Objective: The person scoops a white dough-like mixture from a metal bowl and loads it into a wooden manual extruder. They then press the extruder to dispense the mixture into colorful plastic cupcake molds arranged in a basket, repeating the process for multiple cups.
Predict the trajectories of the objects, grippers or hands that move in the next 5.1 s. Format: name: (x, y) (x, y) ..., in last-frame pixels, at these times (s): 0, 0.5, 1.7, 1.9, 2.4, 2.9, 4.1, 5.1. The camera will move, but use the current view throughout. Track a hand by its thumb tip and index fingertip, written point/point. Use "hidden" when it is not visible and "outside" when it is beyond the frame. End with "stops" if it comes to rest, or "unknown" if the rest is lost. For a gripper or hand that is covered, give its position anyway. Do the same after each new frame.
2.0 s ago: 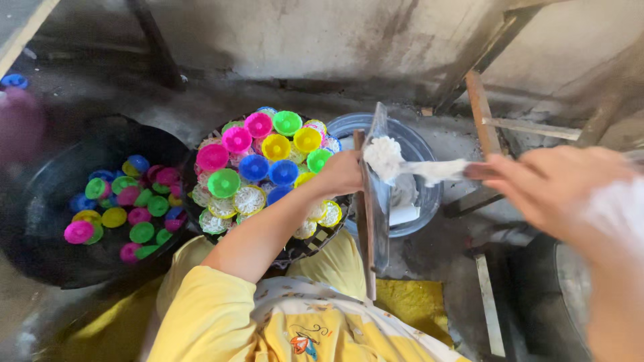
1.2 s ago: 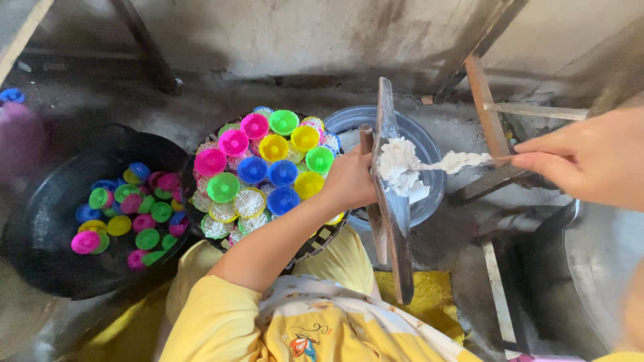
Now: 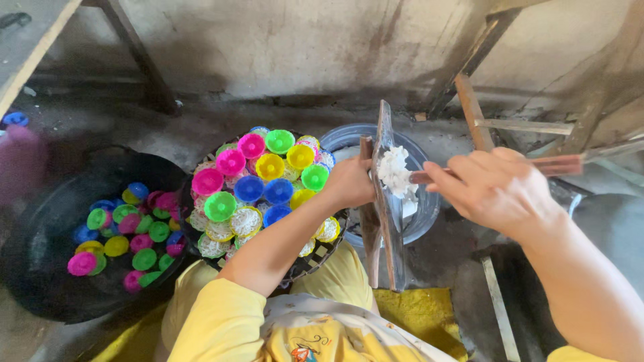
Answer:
wooden extruder handle with metal barrel: (387, 183) (400, 171) (376, 139) (326, 130) (177, 193) (141, 185) (150, 168) (150, 168)
wooden extruder handle with white plunger: (369, 216) (397, 209) (381, 189) (367, 186) (315, 188) (118, 177) (171, 132) (167, 151)
wooden-handled dough spatula: (483, 171) (421, 167) (444, 182) (408, 223) stops
left hand: (381, 187)/(376, 169) (399, 170)/(394, 152) (378, 146)/(379, 140) (352, 145)/(353, 123) (210, 203)/(198, 144) (152, 207)/(146, 183) (31, 91)/(68, 78) (37, 114)/(65, 102)
right hand: (438, 189)/(435, 171) (429, 185)/(428, 175) (453, 190)/(455, 177) (446, 185)/(452, 174) (345, 196)/(298, 176) (166, 239)/(69, 171) (213, 141)/(234, 186) (220, 163)/(236, 175)

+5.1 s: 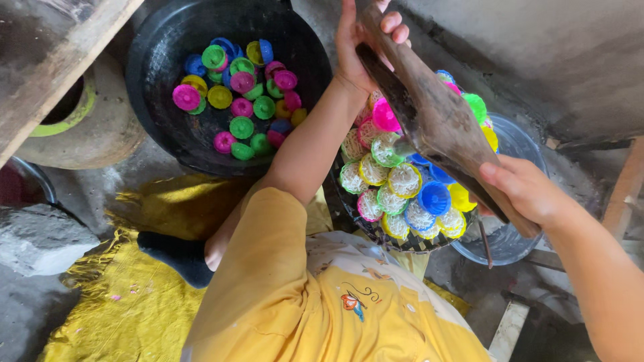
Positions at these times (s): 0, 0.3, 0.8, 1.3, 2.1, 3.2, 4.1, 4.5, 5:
wooden extruder handle with metal barrel: (411, 126) (394, 136) (401, 137) (463, 135) (453, 126) (460, 127) (562, 169) (557, 199) (603, 265)
wooden extruder handle with white plunger: (445, 123) (429, 131) (434, 133) (504, 129) (483, 124) (491, 139) (603, 186) (593, 223) outside
left hand: outside/(384, 2) (330, 5)/(366, 16) (341, 5)/(384, 14) outside/(457, 15) outside (459, 63)/(449, 95) (475, 149)/(441, 148) (458, 182)/(432, 176) (594, 237)/(606, 235)
right hand: (485, 167)/(472, 177) (466, 177)/(458, 188) (470, 185)/(459, 194) (542, 171)/(497, 193) (511, 162)/(500, 188) (515, 182)/(497, 193) (605, 250)/(563, 225) (607, 298)/(561, 257) outside

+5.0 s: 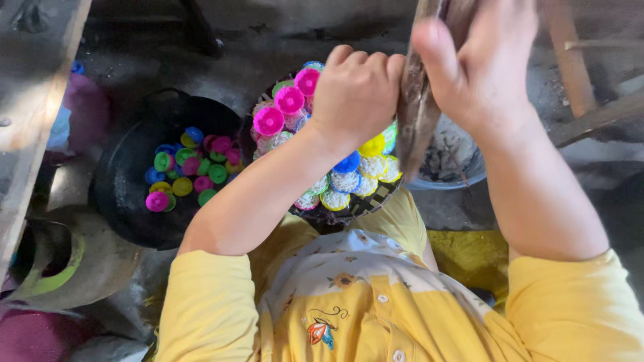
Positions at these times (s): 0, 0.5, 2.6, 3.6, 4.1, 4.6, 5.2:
wooden extruder handle with metal barrel: (413, 96) (392, 155) hidden (351, 153) (438, 128) (469, 120) (462, 105)
wooden extruder handle with white plunger: (448, 50) (484, 91) hidden (430, 178) (462, 155) (445, 148) (446, 139)
wooden-handled dough spatula: hidden hidden (459, 160) (516, 152) (576, 115) (620, 67) (602, 84)
left hand: (388, 80)/(385, 72) (359, 159)/(359, 153) unknown
right hand: (419, 48)/(446, 16) (447, 139)/(484, 77) (438, 160)/(436, 158) (510, 159)/(514, 154) (594, 128)/(568, 123) (555, 97)/(561, 91) (622, 93)/(629, 78)

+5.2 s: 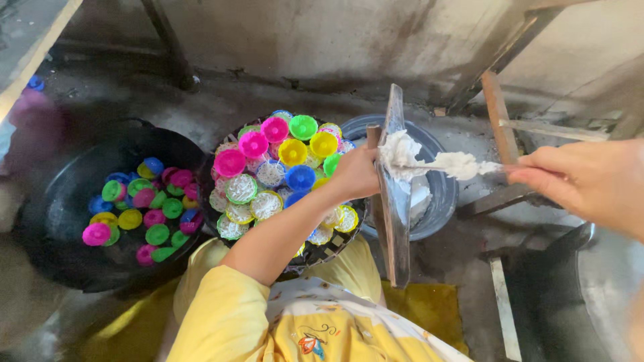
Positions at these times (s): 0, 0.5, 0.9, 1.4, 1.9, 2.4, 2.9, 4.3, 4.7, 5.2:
wooden extruder handle with metal barrel: (394, 171) (396, 176) (419, 161) (411, 156) (409, 156) (313, 109) (246, 178) (265, 124) (266, 137) (268, 138)
wooden extruder handle with white plunger: (380, 201) (380, 211) (402, 182) (402, 188) (400, 192) (394, 181) (352, 159) (292, 98) (286, 116) (290, 120)
wooden-handled dough spatula: (503, 169) (504, 180) (458, 155) (469, 180) (469, 179) hidden hidden (364, 201) stops
left hand: (396, 175)/(392, 160) (394, 181)/(393, 164) (411, 155)/(405, 140) (411, 149)/(404, 137) (407, 152)/(397, 144) (357, 143)/(355, 119) (268, 191)/(270, 154) (169, 20)/(210, 22) (170, 54)/(200, 40) (174, 52)/(199, 42)
right hand: (519, 179)/(525, 166) (448, 186)/(448, 175) (468, 168)/(474, 154) (462, 179)/(476, 174) (459, 179)/(472, 172) (447, 183)/(421, 168) (357, 205)/(373, 136) (338, 130)/(325, 152) (333, 144)/(329, 169) (335, 150)/(334, 171)

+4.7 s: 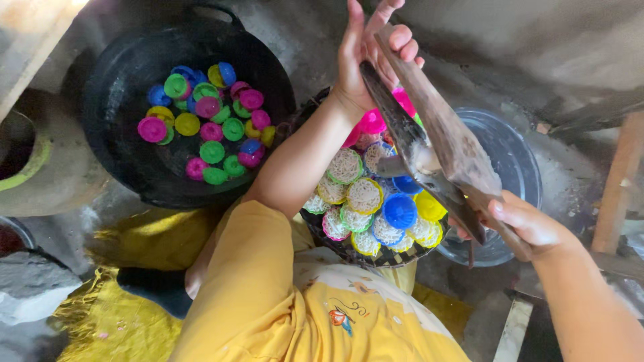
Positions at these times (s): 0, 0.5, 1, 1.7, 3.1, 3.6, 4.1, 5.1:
wooden extruder handle with metal barrel: (415, 159) (415, 159) (441, 153) (423, 159) (389, 150) (334, 231) (353, 178) (446, 272)
wooden extruder handle with white plunger: (455, 149) (456, 153) (495, 150) (462, 163) (418, 156) (294, 167) (383, 193) outside
right hand: (496, 207)/(453, 208) (489, 209)/(456, 211) (548, 210)/(480, 203) (504, 193)/(481, 230) (465, 221)/(439, 212) (429, 202)/(423, 193) (458, 219)/(473, 194) outside

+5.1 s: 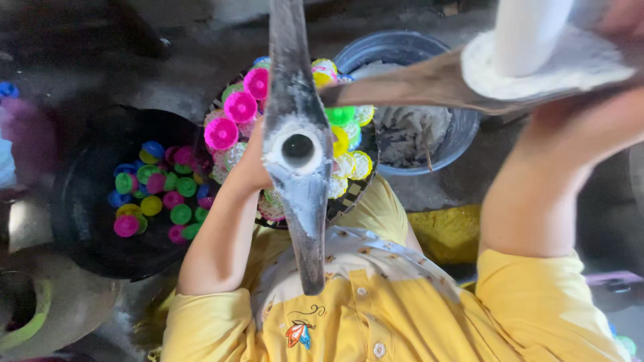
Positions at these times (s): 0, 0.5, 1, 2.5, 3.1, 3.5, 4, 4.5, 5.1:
wooden extruder handle with metal barrel: (298, 151) (158, 147) (160, 171) (196, 194) (178, 212) (199, 197) (333, 131) (421, 108) (416, 83)
wooden extruder handle with white plunger: (523, 65) (325, 111) (266, 139) (354, 162) (265, 158) (306, 158) (398, 163) (401, 156) (411, 128)
wooden-handled dough spatula: (427, 151) (426, 163) (451, 134) (470, 127) (434, 145) (433, 150) (495, 82) (539, 9) outside
left hand: (317, 150)/(317, 109) (171, 159)/(183, 123) (128, 188)/(137, 135) (225, 223)/(224, 165) (168, 215)/(146, 177) (201, 200)/(178, 168) (337, 126)/(339, 111) (418, 110)/(408, 91) (408, 83)/(398, 68)
right hand: (628, 24)/(587, 39) (411, 129)/(411, 122) (452, 137)/(453, 138) (469, 131)/(464, 132) (410, 155)/(419, 153) (421, 154)/(419, 153) (511, 91)/(505, 82) (525, 38)/(519, 5) (559, 15)/outside

